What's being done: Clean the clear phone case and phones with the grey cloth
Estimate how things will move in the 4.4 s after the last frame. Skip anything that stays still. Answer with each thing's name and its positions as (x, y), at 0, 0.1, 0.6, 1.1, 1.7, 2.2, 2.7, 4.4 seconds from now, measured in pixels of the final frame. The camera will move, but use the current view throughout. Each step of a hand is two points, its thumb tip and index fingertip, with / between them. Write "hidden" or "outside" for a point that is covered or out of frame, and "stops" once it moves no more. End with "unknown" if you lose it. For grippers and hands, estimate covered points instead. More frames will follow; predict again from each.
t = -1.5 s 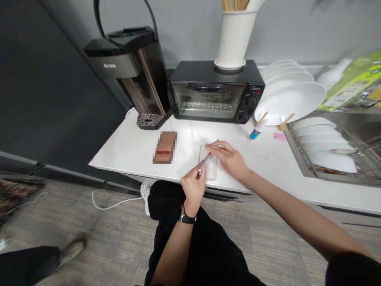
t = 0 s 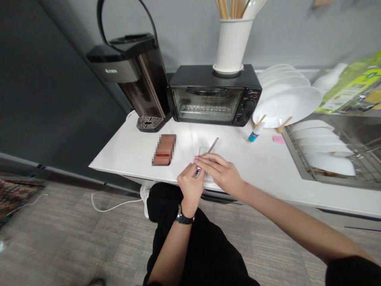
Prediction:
lilac phone with black screen: (208, 153) (208, 151) (204, 155) (205, 153) (210, 146) (205, 155) (211, 144) hidden
grey cloth: (201, 156) (202, 154) (216, 146) (221, 141) (200, 149) (206, 143) (202, 148) (201, 149)
left hand: (201, 165)/(204, 167) (200, 164)/(204, 163) (206, 157)/(206, 162) (206, 155)/(206, 161) (199, 158)/(204, 160) (206, 154)/(205, 162) (200, 157)/(205, 161) unknown
right hand: (206, 169)/(193, 159) (208, 168)/(195, 158) (220, 148)/(207, 138) (217, 149)/(202, 139) (203, 169)/(188, 158) (213, 151)/(200, 140) (206, 164)/(192, 153) (203, 170)/(190, 159)

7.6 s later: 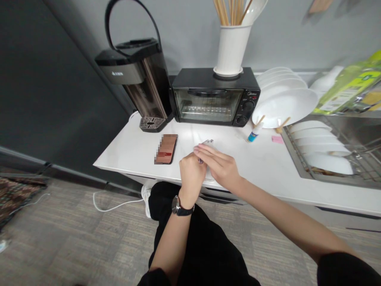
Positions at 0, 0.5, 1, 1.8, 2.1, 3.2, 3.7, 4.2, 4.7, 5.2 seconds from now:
lilac phone with black screen: hidden (205, 151) (212, 143) (204, 161) (206, 155) (207, 153) (204, 162) (204, 161) (208, 154) (203, 164)
grey cloth: (204, 144) (205, 141) (199, 148) (213, 148) (191, 163) (197, 157) (209, 146) (210, 145) (195, 159) (204, 150)
right hand: (205, 162)/(194, 150) (215, 148)/(202, 137) (206, 164)/(192, 156) (216, 151)/(206, 145) (204, 170)/(191, 166) (210, 166)/(193, 159) (213, 160)/(197, 153) (214, 158)/(199, 151) (209, 158)/(196, 145) (207, 157)/(195, 145)

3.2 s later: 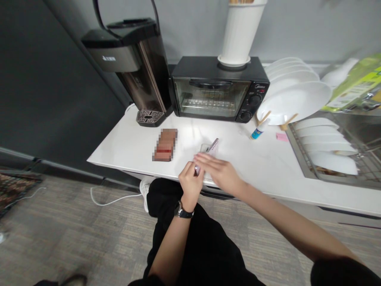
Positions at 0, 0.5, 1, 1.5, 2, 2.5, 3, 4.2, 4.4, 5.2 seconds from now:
lilac phone with black screen: (209, 150) (205, 160) (205, 159) (210, 152) (204, 162) (213, 157) (217, 154) (217, 153) (212, 159) (210, 159)
grey cloth: (198, 155) (211, 143) (212, 142) (196, 157) (206, 147) (234, 146) (212, 153) (213, 153) (226, 144) (224, 144)
left hand: (201, 164)/(202, 169) (203, 164)/(203, 167) (203, 164)/(203, 168) (204, 164)/(206, 164) (202, 163)/(205, 167) (200, 170)/(209, 162) (209, 174)/(207, 158) (208, 175)/(196, 148) stops
right hand: (212, 164)/(194, 157) (215, 158)/(199, 151) (216, 156)/(201, 148) (211, 155)/(198, 142) (209, 155)/(196, 141) (242, 147)/(230, 139) (210, 169)/(203, 159) (208, 174)/(207, 159) (210, 169)/(210, 156) (211, 168)/(208, 155)

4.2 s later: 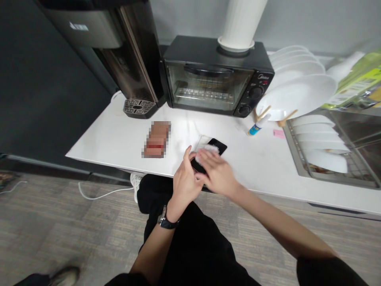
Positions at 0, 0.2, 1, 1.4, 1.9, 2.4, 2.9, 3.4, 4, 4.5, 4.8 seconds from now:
lilac phone with black screen: (213, 150) (207, 157) (205, 157) (212, 147) (213, 145) (212, 148) (212, 149) (208, 151) (207, 153) (208, 143) (230, 126)
grey cloth: (208, 150) (222, 141) (219, 140) (198, 154) (204, 148) (201, 149) (203, 139) (211, 128) (246, 148) (249, 149) (250, 150)
clear phone case: (202, 142) (202, 142) (202, 142) (202, 142) (202, 142) (202, 142) (202, 142) (202, 142) (202, 142) (202, 142) (200, 155)
left hand: (202, 173)/(190, 145) (203, 173)/(191, 146) (204, 173)/(190, 145) (200, 174)/(193, 144) (206, 167)/(196, 140) (209, 165)/(192, 139) (210, 166)/(194, 141) (207, 166)/(194, 140) (206, 168)/(197, 147) (205, 162)/(188, 130) (207, 173)/(194, 153)
right hand: (202, 173)/(201, 156) (204, 168)/(204, 153) (205, 167)/(203, 152) (199, 179)/(189, 168) (202, 171)/(197, 157) (205, 163)/(199, 145) (213, 162)/(209, 147) (225, 153)/(222, 141) (235, 151)/(233, 144) (219, 134)/(216, 127) (240, 118)/(237, 121)

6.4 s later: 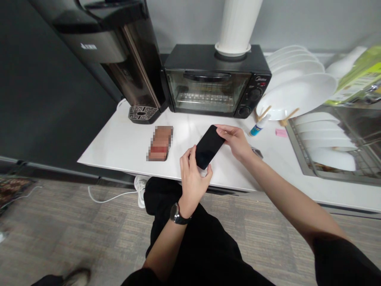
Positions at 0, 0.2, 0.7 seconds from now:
lilac phone with black screen: (209, 146) (204, 153) (201, 155)
clear phone case: (209, 148) (204, 155) (201, 157)
left hand: (205, 164)/(196, 145) (205, 166)/(198, 149) (204, 167)/(198, 155)
right hand: (214, 129)/(210, 128) (207, 137)/(204, 137) (204, 139)/(200, 137)

